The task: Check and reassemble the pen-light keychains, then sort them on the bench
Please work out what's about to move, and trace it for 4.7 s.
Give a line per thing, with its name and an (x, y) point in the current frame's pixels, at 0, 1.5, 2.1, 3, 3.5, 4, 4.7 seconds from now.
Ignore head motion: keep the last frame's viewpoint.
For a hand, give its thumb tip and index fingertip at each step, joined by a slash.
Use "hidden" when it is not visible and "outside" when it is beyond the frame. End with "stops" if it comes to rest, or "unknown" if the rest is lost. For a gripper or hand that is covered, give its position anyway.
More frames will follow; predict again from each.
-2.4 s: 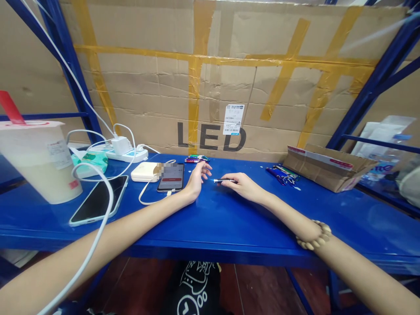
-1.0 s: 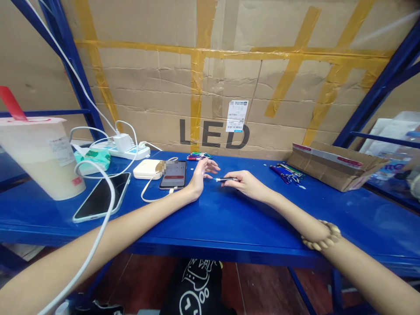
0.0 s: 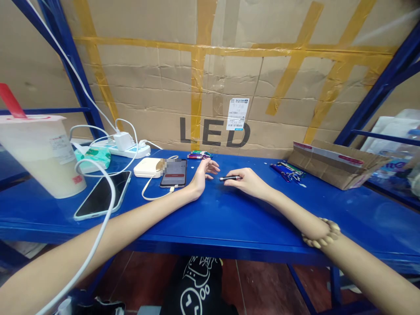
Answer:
black pen-light keychain: (231, 179) (246, 168) (271, 171) hidden hidden hidden hidden
left hand: (209, 157)/(218, 166) (208, 158)/(216, 167) (223, 182)/(220, 187) (211, 187)/(208, 184) stops
right hand: (222, 182)/(222, 184) (243, 170)/(247, 170) (272, 173)/(269, 171) (274, 185)/(272, 189) stops

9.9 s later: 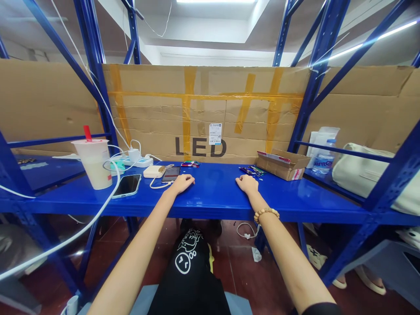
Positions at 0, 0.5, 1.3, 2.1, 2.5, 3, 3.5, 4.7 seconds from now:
left hand: (197, 180)/(195, 181) (197, 179)/(195, 182) (196, 181)/(195, 180) (193, 181)/(193, 179) (195, 181)/(192, 179) (202, 178)/(200, 172) (204, 174)/(206, 165) (206, 162)/(206, 159)
right hand: (238, 179)/(238, 182) (237, 178)/(237, 182) (210, 172)/(212, 172) unknown

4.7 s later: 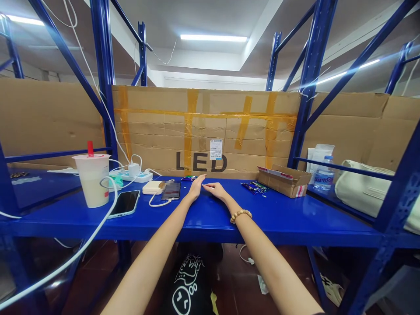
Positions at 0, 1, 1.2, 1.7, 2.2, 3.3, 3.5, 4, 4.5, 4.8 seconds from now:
left hand: (208, 178)/(208, 175) (200, 174)/(202, 177) (195, 172)/(203, 177) (190, 173)/(204, 177) stops
right hand: (203, 185)/(202, 186) (200, 188)/(200, 191) (200, 190)/(200, 192) (202, 188)/(201, 192) (202, 188)/(201, 192) (202, 191)/(202, 195) (202, 191)/(202, 195) (201, 191)/(201, 193) (201, 193)/(202, 196) (201, 192)/(203, 196)

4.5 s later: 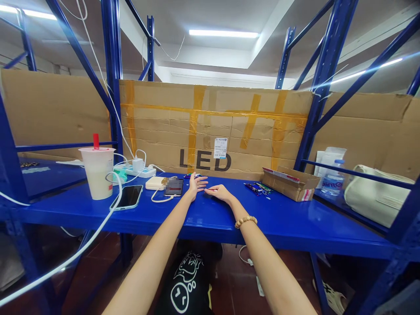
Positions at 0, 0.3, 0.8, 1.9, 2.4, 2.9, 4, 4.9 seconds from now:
right hand: (203, 191)/(205, 195) (204, 190)/(205, 195) (204, 189)/(204, 194) (205, 183)/(205, 190) (204, 190)/(204, 192) (208, 188)/(208, 191) (210, 185)/(207, 194) (210, 185)/(218, 193)

